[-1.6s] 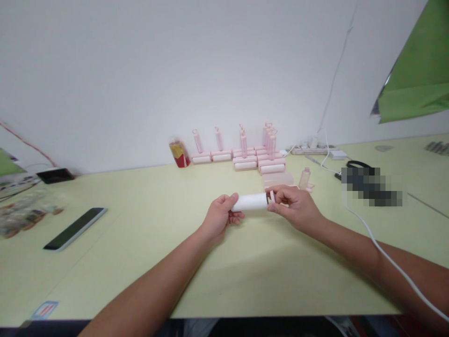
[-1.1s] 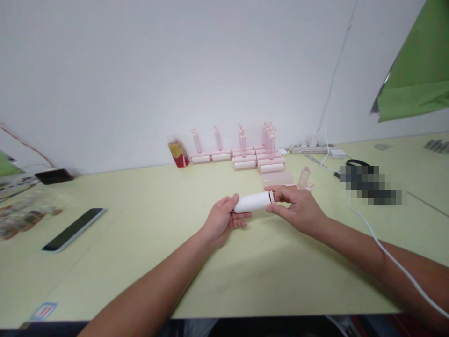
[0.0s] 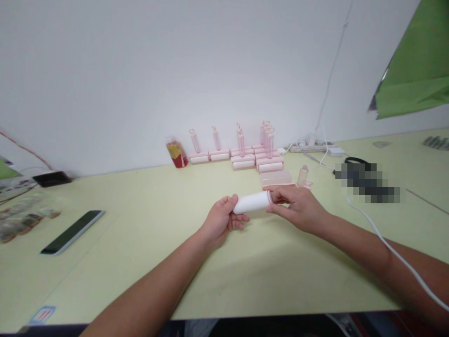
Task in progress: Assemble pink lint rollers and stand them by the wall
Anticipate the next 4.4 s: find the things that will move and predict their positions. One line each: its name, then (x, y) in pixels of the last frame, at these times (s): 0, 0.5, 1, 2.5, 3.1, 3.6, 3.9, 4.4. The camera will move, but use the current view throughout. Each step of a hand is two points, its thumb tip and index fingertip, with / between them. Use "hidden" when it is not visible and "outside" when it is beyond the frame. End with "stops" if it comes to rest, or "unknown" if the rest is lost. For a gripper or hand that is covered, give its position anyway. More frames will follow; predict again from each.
white lint roll: (251, 202) (247, 196) (245, 195) (245, 205) (248, 219) (248, 225) (248, 228) (250, 232)
pink round end cap: (269, 198) (264, 189) (263, 190) (263, 207) (260, 234) (260, 240) (256, 247) hidden
pink roller housing: (277, 187) (277, 187) hidden (277, 224) (265, 227) (267, 227) (268, 229) (265, 234)
left hand: (239, 196)/(239, 203) (234, 192)/(236, 197) (232, 192)/(235, 196) (234, 193)/(232, 200) (240, 198)/(236, 208) (242, 200)/(238, 210) (245, 201)/(240, 211) (249, 204)/(246, 205)
right hand: (268, 208)/(273, 206) (272, 202)/(275, 195) (272, 205)/(268, 193) (277, 216)/(263, 203) (269, 213)/(261, 203) (265, 208)/(262, 207) (264, 208)/(260, 210) (260, 211)/(260, 216)

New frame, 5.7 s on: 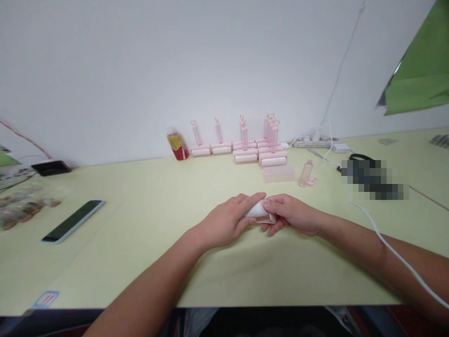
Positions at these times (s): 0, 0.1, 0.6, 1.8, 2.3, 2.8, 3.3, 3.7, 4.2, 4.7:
white lint roll: (255, 210) (255, 210) (255, 214) (251, 206) (239, 195) (227, 190) (239, 200) (241, 203) (243, 208) (244, 207)
pink roller housing: (263, 219) (263, 219) (262, 222) (256, 212) (246, 208) (236, 192) (247, 203) (251, 208) (253, 213) (254, 213)
translucent pink handle: (306, 172) (306, 172) (306, 172) (306, 172) (306, 172) (307, 169) (266, 206) (263, 212) stops
left hand: (254, 221)/(263, 197) (254, 221)/(264, 197) (256, 224)/(267, 204) (250, 217)/(259, 195) (245, 202)/(241, 182) (231, 182)/(237, 185) (243, 190)/(249, 196) (251, 199)/(252, 198) (255, 211)/(254, 201) (256, 211)/(254, 200)
right hand: (261, 205)/(257, 215) (261, 206)/(258, 217) (260, 210)/(263, 218) (261, 213)/(261, 203) (291, 174)/(292, 165) (297, 169)/(299, 166) (267, 209)/(263, 214) (264, 217)/(261, 218) (262, 221)/(266, 227) (261, 221)/(268, 227)

